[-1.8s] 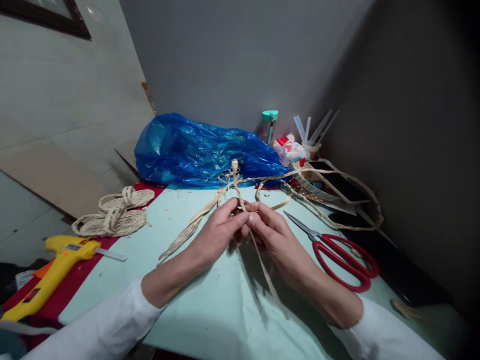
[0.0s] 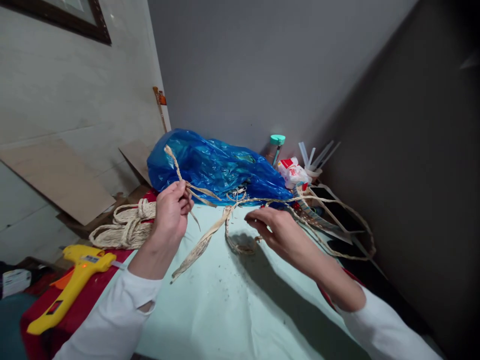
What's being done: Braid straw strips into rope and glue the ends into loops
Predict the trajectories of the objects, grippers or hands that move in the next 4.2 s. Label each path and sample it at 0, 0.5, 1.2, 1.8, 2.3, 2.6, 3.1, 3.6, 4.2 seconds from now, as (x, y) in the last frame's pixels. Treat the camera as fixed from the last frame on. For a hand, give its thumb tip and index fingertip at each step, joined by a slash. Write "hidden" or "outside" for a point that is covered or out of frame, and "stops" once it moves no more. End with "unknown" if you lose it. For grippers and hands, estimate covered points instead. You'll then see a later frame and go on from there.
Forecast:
short straw braid with knotted end: (182, 183) (182, 182) (229, 203) (249, 224) (248, 225) (247, 220) (247, 225) (241, 224) (226, 219)
wide straw strip: (200, 246) (198, 225) (263, 217) (259, 219) (260, 230) (268, 224) (262, 219) (254, 222) (309, 211)
left hand: (188, 182)/(187, 188) (188, 180)/(185, 190) (238, 208)/(231, 213) (260, 232)/(254, 236) (260, 235)/(253, 236) (256, 231)/(252, 233) (258, 234)/(252, 238) (251, 230)/(245, 234) (234, 220)/(227, 222)
right hand: (253, 222)/(245, 226) (222, 214)/(219, 217) (265, 229)/(267, 223) (258, 239)/(263, 246) (261, 240)/(260, 244) (263, 239)/(265, 238) (261, 239)/(264, 245) (262, 242)/(260, 238) (295, 215)/(292, 226)

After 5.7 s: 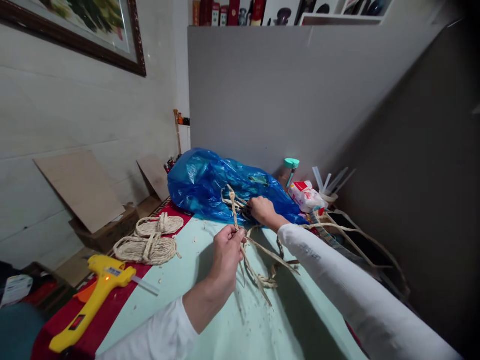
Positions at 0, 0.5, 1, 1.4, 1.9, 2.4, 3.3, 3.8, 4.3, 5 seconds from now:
short straw braid with knotted end: (237, 226) (251, 233) (279, 245) (275, 248) (274, 253) (274, 252) (276, 255) (269, 246) (257, 238) (291, 265)
wide straw strip: (251, 212) (299, 204) (287, 255) (284, 253) (286, 264) (283, 265) (285, 272) (279, 269) (442, 235) (296, 294)
thin split straw strip: (235, 203) (255, 204) stops
left hand: (249, 229)/(244, 235) (264, 240)/(257, 244) (290, 260)/(283, 254) (288, 258)/(280, 263) (291, 265)/(282, 268) (291, 266)/(283, 264) (287, 269)/(286, 269) (274, 264)/(274, 268) (266, 249)/(260, 248) (294, 286)/(294, 291)
right hand: (248, 208)/(251, 204) (296, 212)/(286, 217) (289, 267)/(280, 275) (286, 265)/(282, 286) (291, 269)/(292, 278) (288, 268)/(287, 275) (288, 271)/(289, 280) (290, 280)/(288, 283) (441, 246)/(418, 268) (290, 271)/(296, 282)

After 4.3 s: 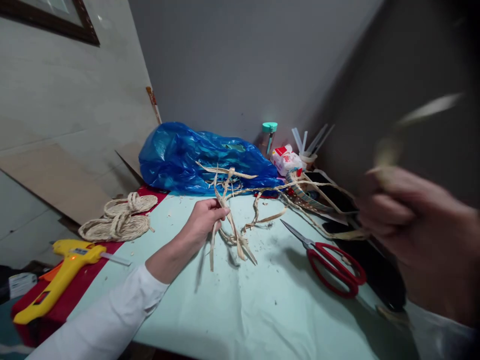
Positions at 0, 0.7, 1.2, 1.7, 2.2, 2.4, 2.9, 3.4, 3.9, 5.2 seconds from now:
short straw braid with knotted end: (224, 202) (254, 220) (248, 213) (236, 204) (235, 204) (234, 207) (238, 207) (234, 209) (240, 210) (246, 213)
wide straw strip: (386, 160) (257, 244) (276, 221) (269, 273) (271, 284) (271, 292) (259, 290) (269, 314) (284, 301) (271, 292)
left hand: (233, 210)/(228, 211) (256, 238)/(256, 242) (253, 223)/(256, 229) (242, 208)/(246, 207) (244, 212)/(248, 209) (243, 216)/(246, 215) (252, 219)/(247, 220) (247, 222)/(245, 218) (252, 221)/(250, 221) (246, 223)/(248, 223)
right hand: (384, 171)/(364, 199) (252, 225)/(258, 234) (276, 215)/(279, 218) (258, 241)/(250, 234) (260, 252)/(243, 240) (253, 255)/(245, 257) (248, 224)/(249, 239) (245, 241)/(237, 242) (247, 225)/(247, 213) (251, 224)/(250, 246)

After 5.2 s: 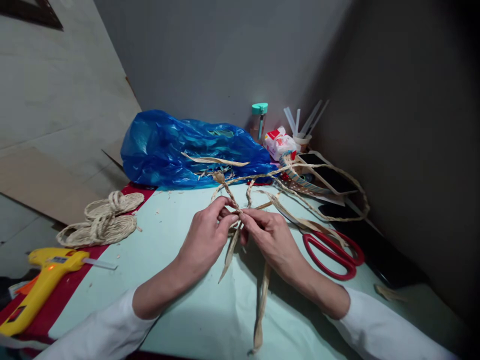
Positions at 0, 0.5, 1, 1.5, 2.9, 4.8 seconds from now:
short straw braid with knotted end: (235, 204) (251, 196) (235, 203) (239, 205) (256, 209) (252, 201)
wide straw strip: (264, 285) (258, 281) (268, 292) (301, 306) (230, 289) (192, 321)
left hand: (235, 214)/(239, 214) (253, 231)/(259, 236) (251, 211)/(257, 215) (239, 215)/(239, 230) (252, 227)/(258, 222) (249, 222)/(249, 236)
right hand: (241, 215)/(241, 239) (251, 206)/(242, 213) (243, 215)/(237, 215) (243, 225)/(245, 226) (259, 194)/(260, 208) (246, 212)/(252, 218)

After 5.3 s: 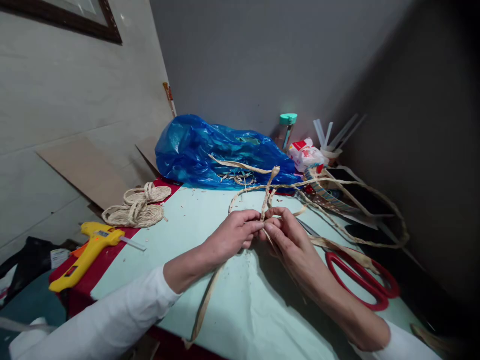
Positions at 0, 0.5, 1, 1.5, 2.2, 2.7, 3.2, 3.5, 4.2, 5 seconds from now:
short straw braid with knotted end: (265, 207) (255, 206) (257, 207) (283, 218) (264, 207) (275, 204) (275, 200) (268, 203) (266, 203) (260, 201)
wide straw strip: (209, 290) (216, 283) (223, 285) (223, 292) (216, 287) (231, 287) (247, 287) (256, 287) (258, 289) (252, 297)
left hand: (272, 224)/(266, 231) (262, 219)/(260, 231) (267, 222)/(260, 231) (273, 235)/(275, 247) (265, 226)/(264, 216) (265, 231)/(266, 236) (275, 246)/(276, 251) (263, 216)/(268, 216) (267, 221)/(266, 224) (265, 215)/(258, 221)
right hand: (266, 219)/(266, 220) (269, 233)/(265, 244) (264, 228)/(262, 233) (282, 206)/(287, 227) (267, 219)/(271, 233) (274, 213)/(276, 226) (276, 212)/(276, 219) (273, 215)/(272, 222) (271, 225)/(270, 215) (260, 253)/(250, 257)

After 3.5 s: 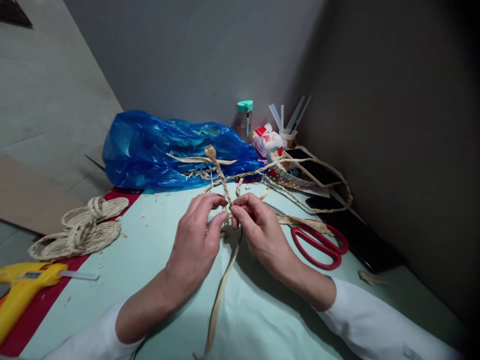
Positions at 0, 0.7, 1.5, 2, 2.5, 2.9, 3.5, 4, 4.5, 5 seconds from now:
short straw braid with knotted end: (227, 195) (225, 195) (220, 195) (242, 202) (237, 205) (224, 200) (226, 198) (241, 194) (234, 199) (224, 197)
wide straw strip: (223, 285) (224, 287) (219, 297) (212, 299) (228, 293) (260, 290) (267, 286) (273, 284) (265, 292) (296, 338)
left hand: (224, 210)/(229, 209) (229, 214)/(229, 216) (226, 207)/(221, 216) (242, 223)/(239, 231) (235, 220)/(236, 220) (226, 215)/(221, 217) (220, 214)/(223, 220) (238, 227)/(243, 217) (234, 214)/(232, 219) (229, 213)/(223, 221)
right hand: (234, 206)/(234, 213) (233, 217)/(230, 206) (225, 248)/(217, 255) (236, 201)/(247, 219) (235, 199)/(235, 210) (221, 225)/(226, 237) (229, 217)/(231, 230) (233, 208)/(236, 213) (228, 219)/(226, 212) (222, 229)/(226, 230)

